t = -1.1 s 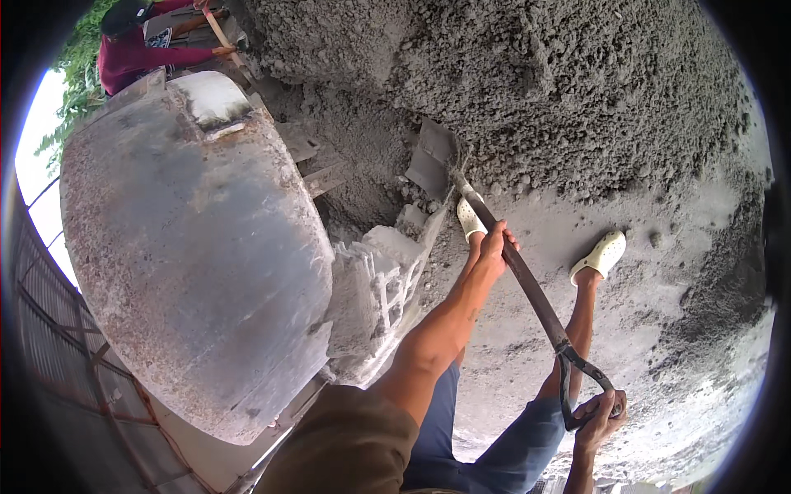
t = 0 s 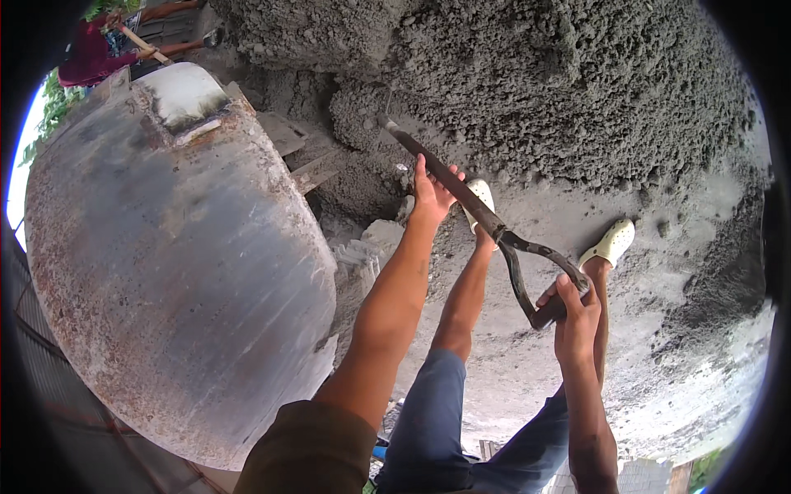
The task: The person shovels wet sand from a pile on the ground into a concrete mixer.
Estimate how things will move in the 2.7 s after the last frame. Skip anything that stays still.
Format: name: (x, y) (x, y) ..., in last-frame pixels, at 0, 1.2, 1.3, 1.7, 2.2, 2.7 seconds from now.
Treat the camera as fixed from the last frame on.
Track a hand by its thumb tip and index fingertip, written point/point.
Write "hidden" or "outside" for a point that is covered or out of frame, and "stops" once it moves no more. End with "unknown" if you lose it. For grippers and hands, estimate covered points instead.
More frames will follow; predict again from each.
metal shovel with D-handle: (450, 183) (621, 375) (618, 430) (670, 410) hidden (741, 338)
left hand: (419, 155)/(445, 166) (670, 366)/(646, 366) (652, 403)/(628, 402) (695, 442)/(683, 445) unknown
right hand: (562, 278)/(561, 275) (665, 403)/(653, 403) (678, 426)/(672, 418) (613, 483)/(601, 482) (612, 452)/(604, 454) (685, 408)/(681, 400)

